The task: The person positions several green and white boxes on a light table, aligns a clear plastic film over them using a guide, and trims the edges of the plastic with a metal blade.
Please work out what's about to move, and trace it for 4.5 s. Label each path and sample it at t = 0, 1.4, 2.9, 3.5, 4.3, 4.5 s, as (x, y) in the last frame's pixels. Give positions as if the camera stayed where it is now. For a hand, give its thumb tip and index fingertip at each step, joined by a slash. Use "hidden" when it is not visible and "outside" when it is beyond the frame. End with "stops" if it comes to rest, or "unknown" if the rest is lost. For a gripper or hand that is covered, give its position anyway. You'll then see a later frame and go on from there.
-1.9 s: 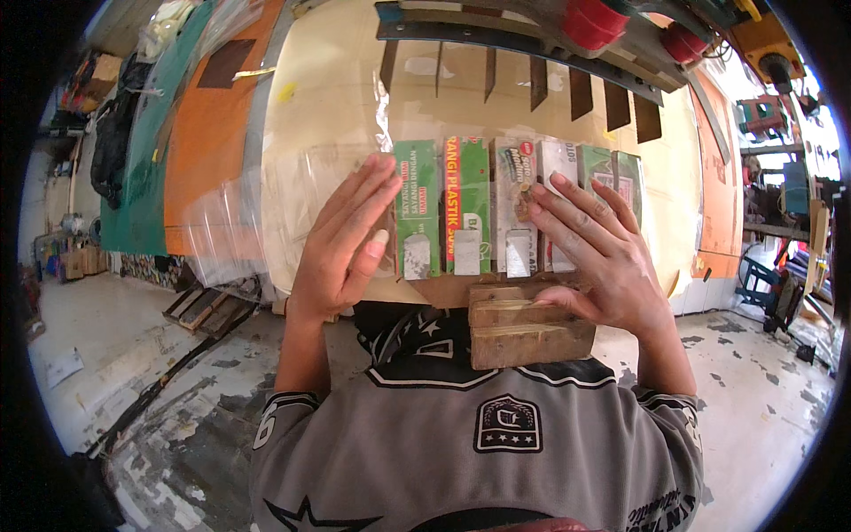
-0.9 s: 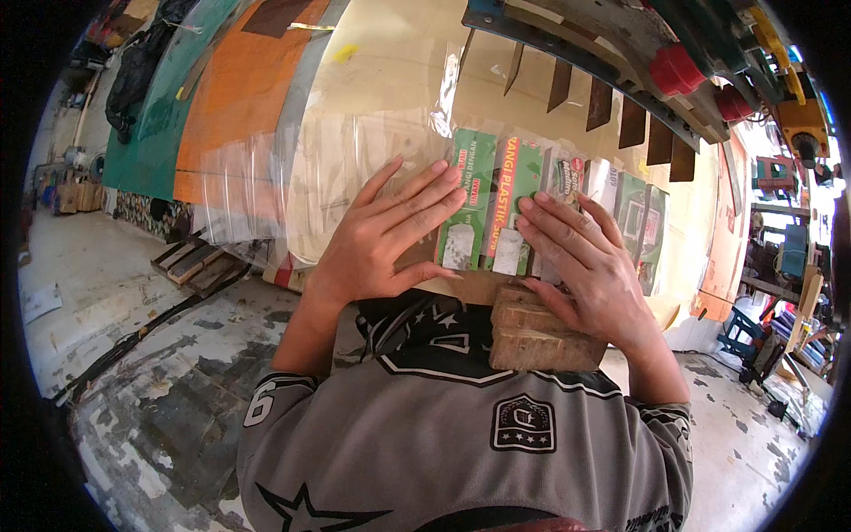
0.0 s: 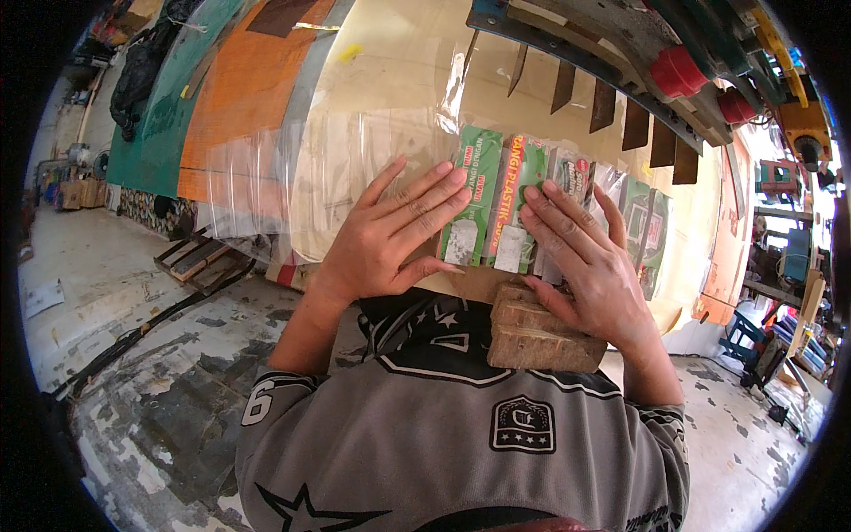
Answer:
wooden-handled guide with green and white box strips: (551, 253) (545, 244) (508, 236) (517, 227) (506, 226) (507, 227)
clear plastic film: (425, 192) (427, 182) (376, 154) (377, 152) stops
left hand: (456, 269)/(463, 191) (439, 268)/(424, 128) (380, 244)/(385, 109) unknown
right hand: (537, 278)/(530, 209) (572, 336)/(554, 301) (536, 330)/(512, 296) (537, 326)/(514, 290) (536, 324)/(511, 287) (531, 325)/(508, 287)

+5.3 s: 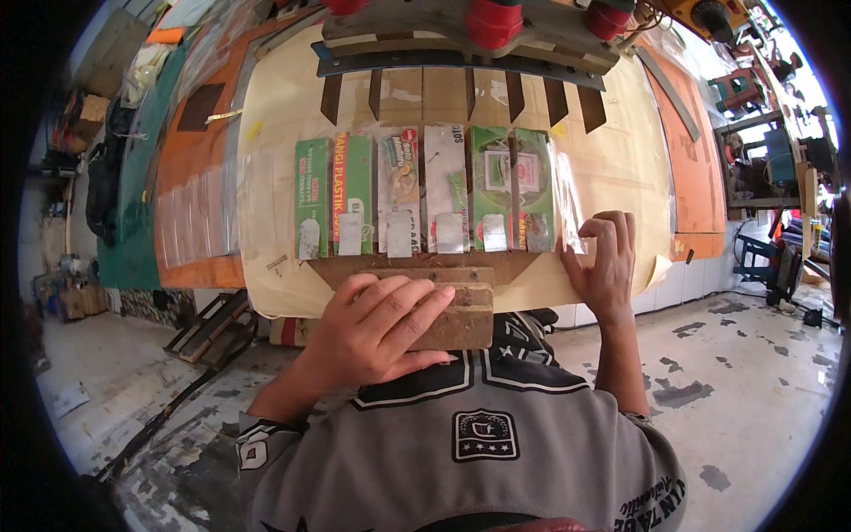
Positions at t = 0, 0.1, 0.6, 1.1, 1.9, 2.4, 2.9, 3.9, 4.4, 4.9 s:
wooden-handled guide with green and white box strips: (423, 235) (424, 234) (425, 235) (421, 237) (422, 238) (427, 234) (425, 228) (423, 213) stops
clear plastic film: (406, 190) (407, 189) (410, 188) (406, 187) (340, 199) (318, 206) (314, 205) (299, 192) stops
left hand: (443, 356)/(442, 294) (441, 352)/(441, 295) (449, 350)/(442, 298) (445, 350)/(440, 300) (296, 256)/(292, 231) (285, 250)/(314, 190) (280, 255)/(312, 190) (290, 230)/(299, 184) (278, 235)/(305, 184) (285, 234)/(299, 182)
right hand: (567, 240)/(584, 230) (569, 235)/(583, 233) (572, 233)/(585, 240) (577, 237)/(589, 234) (469, 344)/(441, 293) (476, 317)/(441, 292) (478, 312)/(438, 287) (484, 303)/(443, 275) stops

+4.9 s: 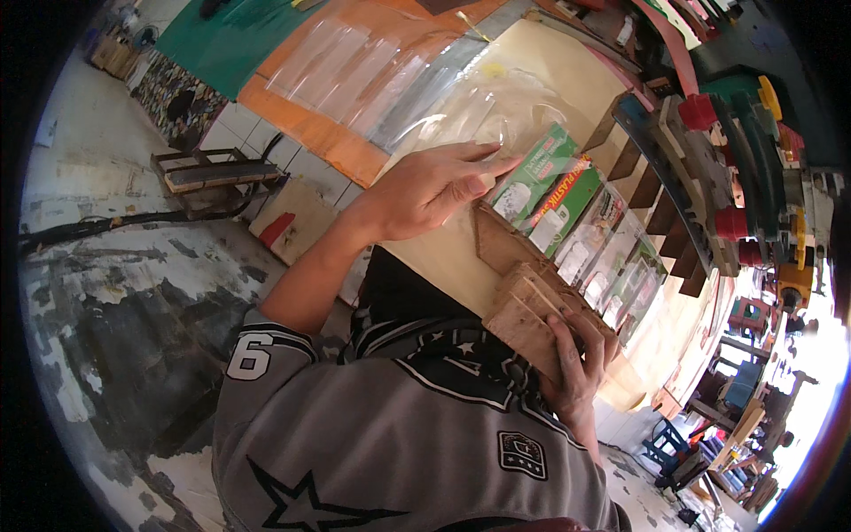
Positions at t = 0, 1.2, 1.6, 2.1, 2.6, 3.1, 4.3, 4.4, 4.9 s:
long flat dark metal blade: (722, 296) (722, 296) (722, 296) (722, 296) (722, 296) (717, 293) (722, 317) (722, 320) (729, 361)
wooden-handled guide with green and white box strips: (564, 258) (562, 270) stops
clear plastic film: (521, 164) (573, 206) (578, 219) (582, 230) (573, 219) (570, 217) (564, 214) stops
left hand: (491, 190)/(516, 156) (507, 224)/(524, 169) (511, 217)/(516, 170) (517, 221)/(524, 179) (522, 226)/(539, 189) (524, 212)/(545, 173) (531, 176)/(560, 157) (530, 177)/(559, 157) (524, 176)/(551, 158)
right hand: (544, 351)/(551, 318) (539, 359)/(540, 324) (537, 361)/(534, 321) (526, 379)/(539, 332) (720, 323)/(733, 321) (710, 317)/(716, 321) (720, 345)/(722, 343) (722, 350)/(723, 348) (746, 382)/(740, 383)

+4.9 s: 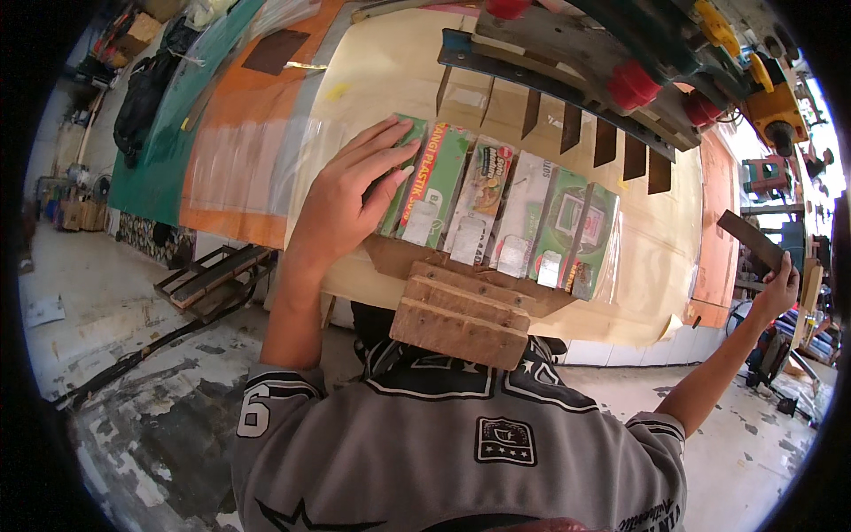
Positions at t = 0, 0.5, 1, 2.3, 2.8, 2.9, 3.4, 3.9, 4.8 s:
long flat dark metal blade: (755, 242) (755, 237) (753, 239) (592, 255) (624, 262) (607, 256) (497, 136) (465, 120) (443, 100)
clear plastic film: (452, 189) (456, 187) (452, 184) (421, 178) (423, 177) (421, 178) (420, 174) (411, 172) (407, 173)
left hand: (398, 172)/(414, 140) (395, 172)/(410, 142) (395, 168)/(413, 143) (377, 184)/(380, 142) (369, 191)/(371, 147) (370, 190)/(374, 145) (375, 172)/(382, 129) (369, 168)/(373, 124) (373, 172)/(385, 134)
right hand: (786, 255)/(780, 260) (785, 233)/(783, 238) (767, 223)/(761, 225) (676, 266)/(689, 184) (725, 263)/(723, 193) (714, 256)/(713, 189) (477, 132)/(538, 107) (413, 144)/(478, 111) (373, 139)/(436, 118)

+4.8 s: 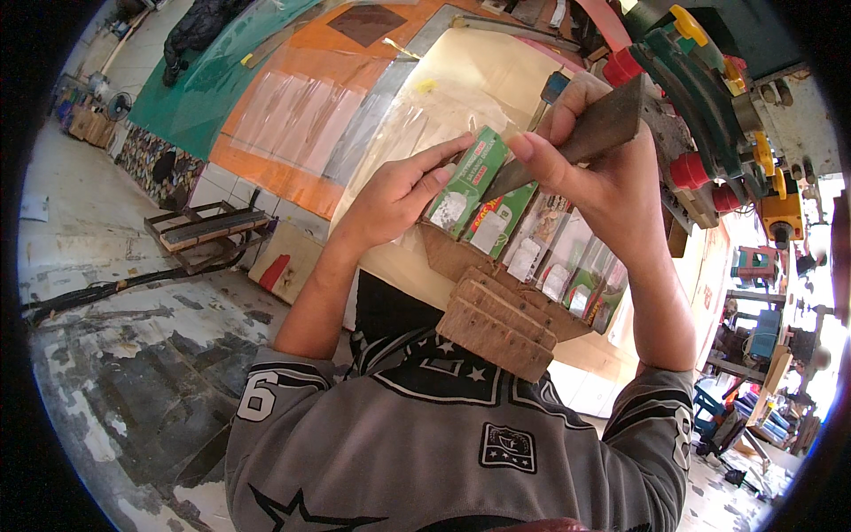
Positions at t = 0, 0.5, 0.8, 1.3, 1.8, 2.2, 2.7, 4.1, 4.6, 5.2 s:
long flat dark metal blade: (574, 140) (573, 148) (577, 140) (584, 139) (564, 123) (553, 153) (556, 116) (549, 117) (545, 125) (536, 129)
left hand: (451, 172)/(466, 141) (452, 179)/(469, 141) (462, 173)/(480, 139) (474, 173)/(496, 144) (474, 175)/(494, 146) (459, 182)/(481, 171) (467, 177)/(491, 153) stops
right hand: (510, 146)/(556, 150) (508, 147)/(550, 149) (519, 138)/(558, 139) (529, 133)/(564, 140) (511, 124)/(552, 126) (486, 163)/(533, 156) (494, 129)/(528, 116) (482, 140)/(517, 129) (480, 146)/(518, 141) (482, 144)/(520, 151)

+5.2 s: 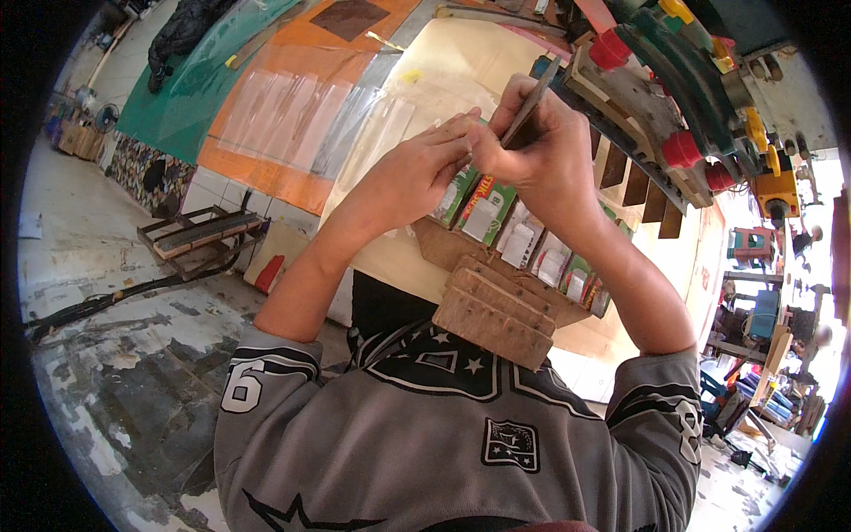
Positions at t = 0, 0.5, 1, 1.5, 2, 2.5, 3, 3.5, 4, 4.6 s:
long flat dark metal blade: (524, 113) (530, 133) (514, 138) (548, 80) (547, 84) (534, 108) (536, 133) (533, 144) (639, 171) (658, 198)
clear plastic film: (464, 178) (461, 179) (456, 184) (474, 167) (475, 171) (470, 176) (467, 177) (464, 179) (476, 171) (482, 161)
left hand: (454, 165)/(480, 142) (451, 166)/(483, 138) (449, 167)/(483, 141) (461, 158)/(483, 133) (461, 160)/(483, 131) (455, 163)/(483, 135) (456, 163)/(483, 137) (450, 164)/(487, 136) (460, 161)/(486, 129) (498, 232)/(525, 186)
right hand: (470, 130)/(509, 136) (457, 155)/(507, 153) (455, 165)/(496, 162) (497, 85)/(528, 98) (500, 88)/(526, 97) (474, 125)/(515, 131) (475, 145)/(510, 141) (466, 158)/(507, 153) (603, 149)/(625, 148) (636, 182)/(656, 186)

